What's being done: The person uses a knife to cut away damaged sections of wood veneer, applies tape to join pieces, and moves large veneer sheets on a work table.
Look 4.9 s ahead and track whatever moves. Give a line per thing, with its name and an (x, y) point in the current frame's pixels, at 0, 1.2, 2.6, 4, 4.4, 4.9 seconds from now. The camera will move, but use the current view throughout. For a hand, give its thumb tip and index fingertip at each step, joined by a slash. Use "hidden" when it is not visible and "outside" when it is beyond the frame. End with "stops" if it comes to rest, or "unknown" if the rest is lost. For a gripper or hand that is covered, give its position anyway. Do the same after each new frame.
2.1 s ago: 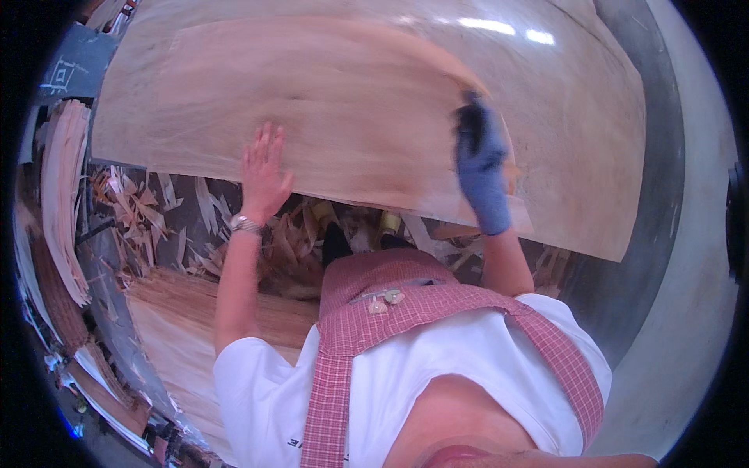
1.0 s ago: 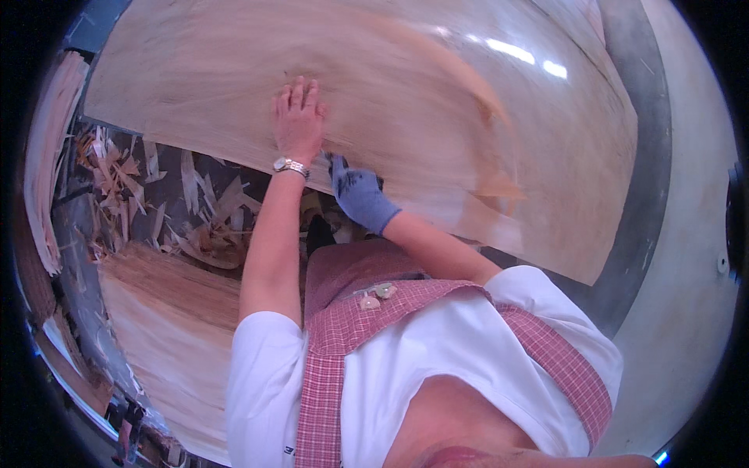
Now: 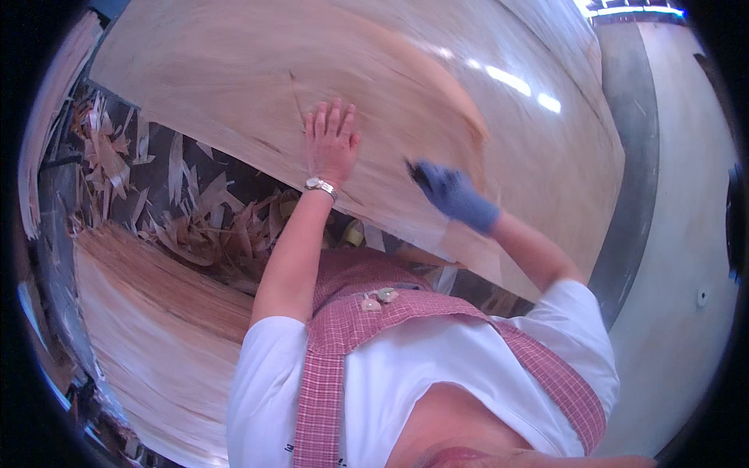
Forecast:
utility knife: (414, 171) (433, 213) (391, 182) (397, 169) (392, 160) (386, 148)
thin pinkish veneer offcut: (357, 123) (377, 137) (352, 123) (379, 215) (354, 267) hidden
leaf-shaped veneer patch: hidden hidden hidden (356, 131) (374, 157) (340, 239)
left hand: (355, 132)/(353, 106) (419, 166)/(431, 140) (363, 41)/(389, 16) (328, 177)/(344, 148) (367, 119)/(384, 93) (289, 246)/(296, 246)
right hand: (418, 184)/(415, 167) (437, 232)/(441, 220) (394, 194)/(403, 181) (376, 189)/(386, 171) (375, 359)/(380, 354) (376, 173)/(416, 130)

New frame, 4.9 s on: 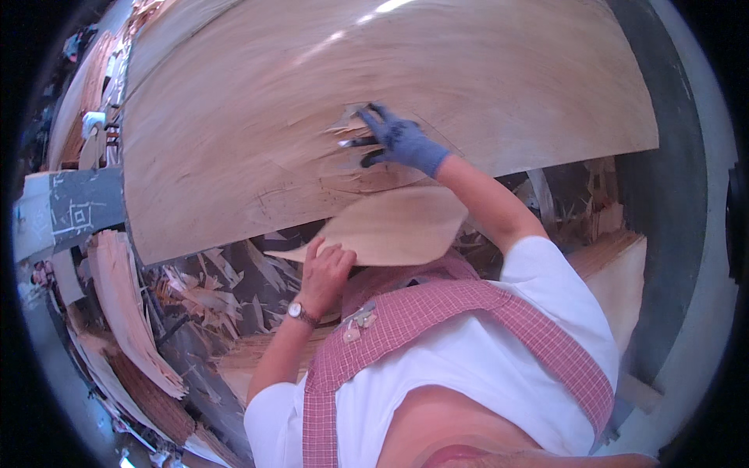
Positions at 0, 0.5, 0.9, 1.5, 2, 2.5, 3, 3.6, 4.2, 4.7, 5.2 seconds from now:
utility knife: (358, 142) (482, 106) (579, 188) (465, 155) (468, 151) (471, 150) (474, 150) (360, 124) hidden hidden hidden
leaf-shaped veneer patch: (386, 228) (357, 232) (373, 150) (365, 156) (368, 156) (369, 156) (362, 154) (277, 160) stops
damaged veneer cutout: (380, 158) (443, 125) (599, 169) hidden hidden hidden hidden hidden hidden hidden hidden
white paper tape strip: hidden hidden hidden hidden hidden hidden hidden hidden (32, 212) hidden (42, 242)
left hand: (345, 262)/(349, 259) (306, 223)/(308, 217) (325, 119)/(323, 117) (315, 119)/(312, 117) (320, 123)/(316, 120) (326, 120)/(318, 108) (359, 154)/(341, 124) (170, 221)/(171, 220) (57, 217)/(60, 215) unknown
right hand: (368, 163)/(364, 110) (469, 129)/(462, 123) (573, 198)/(591, 187) (449, 165)/(472, 157) (449, 160)/(475, 155) (452, 161)/(475, 156) (454, 159)/(477, 149) (345, 137)/(346, 132) unknown

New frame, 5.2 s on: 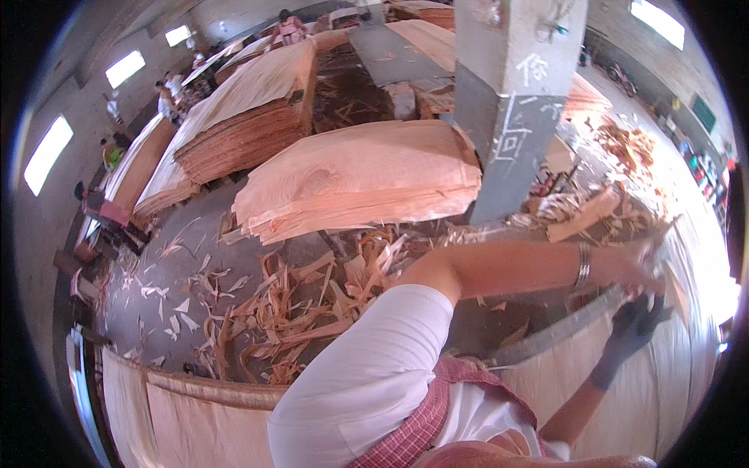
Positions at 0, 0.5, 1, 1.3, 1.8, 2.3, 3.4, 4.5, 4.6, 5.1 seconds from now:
utility knife: hidden hidden (582, 306) (577, 289) (577, 282) (577, 276) (464, 465) hidden hidden hidden
white paper tape strip: (658, 257) (597, 262) (593, 287) (587, 292) (582, 291) (577, 290) (484, 425) hidden hidden hidden
left hand: (660, 285)/(653, 281) (584, 261)/(578, 261) (604, 273)/(602, 272) (602, 294)/(605, 294) (606, 284)/(606, 287) (614, 173)/(615, 173) (481, 444)/(482, 445) unknown
right hand: (644, 300)/(655, 290) (574, 269)/(590, 258) (578, 303)/(586, 303) (575, 284)/(581, 292) (584, 300)/(580, 310) (576, 273)/(580, 279) (464, 462)/(468, 458) unknown

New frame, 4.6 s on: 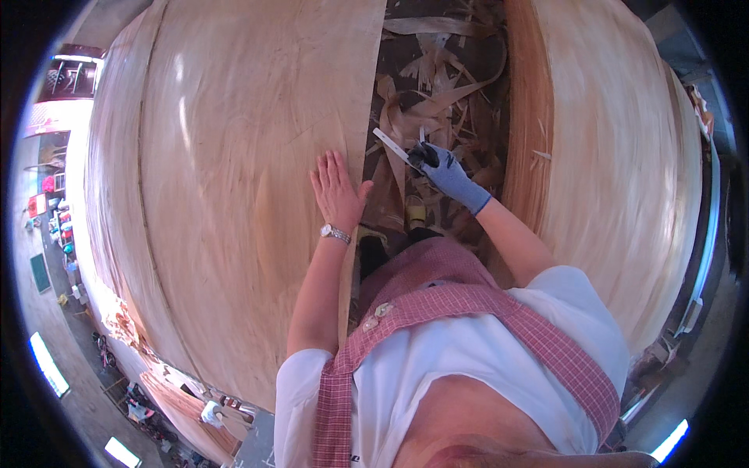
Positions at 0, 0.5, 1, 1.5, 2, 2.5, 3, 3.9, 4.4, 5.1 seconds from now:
utility knife: (423, 150) (379, 121) (376, 124) (303, 158) (319, 143) (379, 164) (375, 163) (382, 157) (384, 152) (274, 208)
white paper tape strip: (392, 145) (354, 123) (354, 124) (289, 180) (312, 153) (356, 171) (355, 173) (360, 168) (382, 185) (316, 220)
left hand: (369, 181)/(337, 153) (352, 162)/(335, 134) (354, 141)/(349, 118) (292, 210)/(278, 192) (277, 201)/(272, 180) (348, 192)/(338, 173) (358, 187)/(346, 172) (354, 186)/(341, 171) (352, 191)/(351, 168) (279, 241)/(266, 224)
right hand: (414, 161)/(413, 160) (366, 132)/(366, 135) (372, 132)/(378, 125) (301, 175)/(306, 177) (318, 157)/(325, 154) (370, 176)/(371, 178) (368, 174)/(369, 177) (375, 171)/(372, 174) (389, 159)/(388, 149) (276, 221)/(283, 214)

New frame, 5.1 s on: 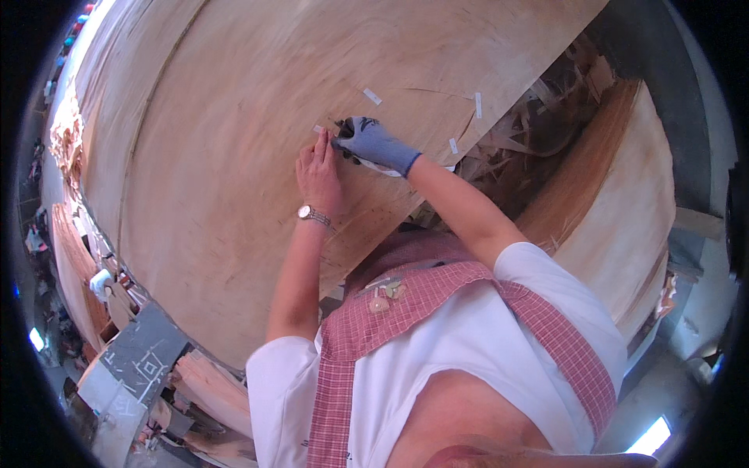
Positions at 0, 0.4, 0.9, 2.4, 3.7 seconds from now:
utility knife: (344, 126) (439, 168) (423, 184) (374, 228) (130, 331)
white paper tape strip: (377, 167) (421, 179) (421, 237) (366, 224) (129, 333)
left hand: (329, 161)/(330, 135) (330, 166)/(334, 139) (394, 222)/(399, 194) (356, 230)/(364, 211) (126, 332)/(129, 331)
right hand: (339, 140)/(346, 138) (434, 180)/(431, 172) (419, 192)/(425, 183) (367, 232)/(378, 222) (131, 335)/(126, 327)

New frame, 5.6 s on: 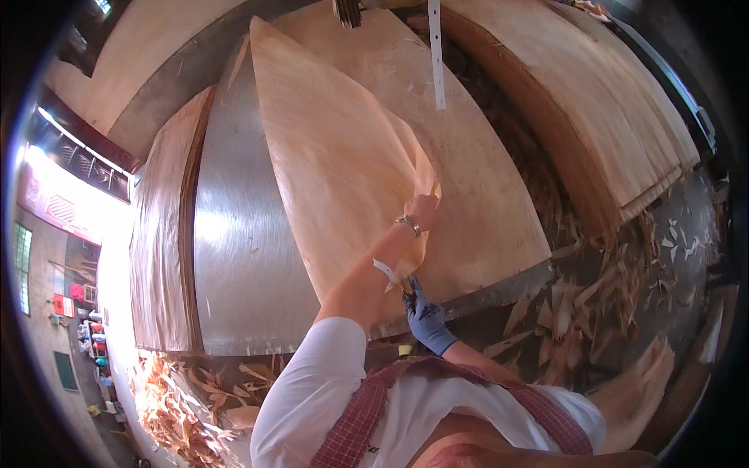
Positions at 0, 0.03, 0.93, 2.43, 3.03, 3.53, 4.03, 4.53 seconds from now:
utility knife: (407, 295) (402, 291) (619, 204) (685, 133) (678, 168) (672, 168) (670, 160) (666, 167)
large veneer sheet: (380, 175) (374, 173) (454, 134) (591, 90) (590, 114) (584, 119) (588, 129) (584, 158)
left hand: (438, 211)/(434, 208) (440, 210)/(436, 206) (557, 286)/(552, 285) (617, 162)/(617, 165) (619, 193)/(616, 195) (612, 189)/(606, 192) (614, 187)/(611, 190) (598, 207)/(596, 213)
right hand: (406, 297)/(412, 280) (404, 293)/(410, 276) (613, 205)/(610, 215) (685, 133)/(682, 134) (677, 164)/(675, 164) (670, 165)/(670, 164) (669, 159)/(668, 156) (664, 164)/(664, 161)

